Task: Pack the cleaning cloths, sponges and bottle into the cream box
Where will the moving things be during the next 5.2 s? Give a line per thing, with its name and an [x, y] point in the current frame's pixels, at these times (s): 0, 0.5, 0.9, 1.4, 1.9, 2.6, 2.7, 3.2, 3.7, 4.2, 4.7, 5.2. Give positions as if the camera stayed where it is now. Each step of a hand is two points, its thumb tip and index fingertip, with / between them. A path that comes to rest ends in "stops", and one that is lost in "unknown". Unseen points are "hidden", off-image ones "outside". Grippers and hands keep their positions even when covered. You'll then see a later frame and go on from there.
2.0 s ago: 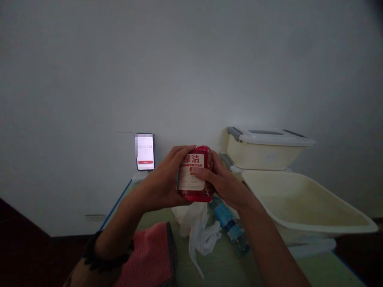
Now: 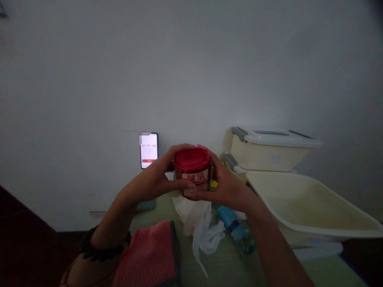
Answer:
red roll of bags with paper label: [193, 172] [193, 178] [194, 175] [195, 176] [192, 183] [185, 189] [183, 202] [184, 206] stops
left hand: [192, 186]/[196, 147] [195, 190]/[204, 161] [196, 194]/[197, 161] [196, 189]/[199, 162] [193, 192]/[201, 169] [184, 180]/[192, 179] [181, 186]/[188, 189] [183, 196]/[185, 190] [185, 200]/[187, 192] stops
right hand: [191, 198]/[195, 148] [191, 200]/[190, 155] [192, 197]/[191, 155] [192, 195]/[192, 156] [190, 202]/[186, 165] [179, 201]/[183, 173] [179, 214]/[181, 183] [187, 205]/[185, 187] [190, 199]/[189, 195] [193, 191]/[190, 193] [195, 193]/[187, 190] [196, 192]/[190, 193]

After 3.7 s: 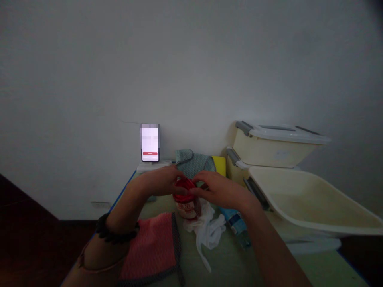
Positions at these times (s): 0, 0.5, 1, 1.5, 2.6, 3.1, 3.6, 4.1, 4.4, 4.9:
left hand: [186, 193]/[188, 186] [184, 193]/[185, 187] [185, 194]/[185, 185] [185, 195]/[185, 184] [192, 193]/[193, 186] [191, 192]/[196, 188] [192, 193]/[196, 188] [196, 196]/[195, 191] [194, 193]/[192, 192] [194, 194]/[194, 192]
right hand: [191, 191]/[191, 188] [194, 184]/[192, 186] [197, 186]/[188, 183] [198, 185]/[192, 186] [195, 186]/[195, 190] [200, 187]/[194, 189] [199, 190]/[193, 188] stops

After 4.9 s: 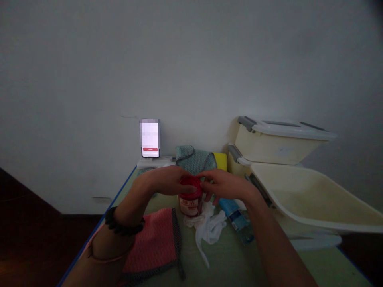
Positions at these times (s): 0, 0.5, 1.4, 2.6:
left hand: [194, 190]/[194, 188] [198, 195]/[194, 188] stops

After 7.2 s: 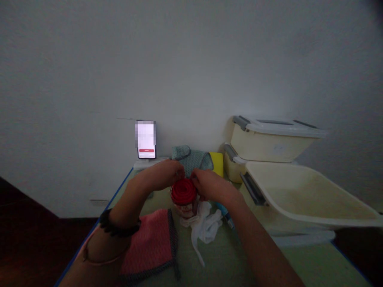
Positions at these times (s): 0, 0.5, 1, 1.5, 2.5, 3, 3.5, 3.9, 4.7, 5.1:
left hand: [178, 177]/[182, 181] [178, 180]/[186, 183] [178, 181]/[190, 184] [179, 181]/[191, 185] [183, 180]/[191, 183] [183, 182]/[189, 185] [186, 193]/[188, 185] [189, 197]/[186, 183] [190, 202]/[188, 185] [189, 201]/[186, 182]

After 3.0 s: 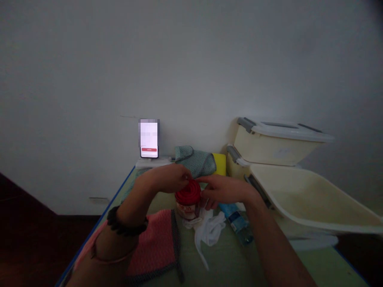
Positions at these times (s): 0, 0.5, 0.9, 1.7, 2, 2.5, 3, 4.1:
red roll of bags with paper label: [189, 199] [187, 200] [187, 200] [190, 200] [188, 199] [193, 192] [190, 149] [239, 172]
left hand: [187, 182]/[193, 186] [190, 194]/[191, 186] [193, 198]/[189, 183] [194, 203]/[191, 186] [194, 202]/[190, 183] [195, 201]/[194, 180] [189, 144]/[186, 132] [231, 152]/[230, 146]
right hand: [199, 196]/[189, 190] [196, 198]/[185, 191] [194, 192]/[185, 191] [197, 196]/[187, 192] [198, 196]/[187, 183] [204, 188]/[198, 180] [222, 152]/[218, 130] [239, 189]/[237, 152]

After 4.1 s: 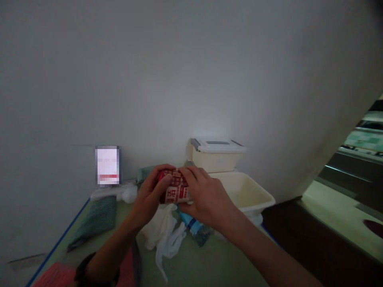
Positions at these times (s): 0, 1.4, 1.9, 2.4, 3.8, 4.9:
red roll of bags with paper label: [175, 187] [220, 197] [220, 197] hidden [218, 197] [218, 197]
left hand: [171, 173]/[174, 168] [201, 201]/[206, 192] [198, 200]/[203, 195] [177, 198]/[176, 201] unknown
right hand: [183, 199]/[180, 172] [213, 188]/[220, 196] [215, 188]/[224, 192] [205, 180]/[206, 179] [159, 226]/[154, 220] [160, 217]/[156, 223]

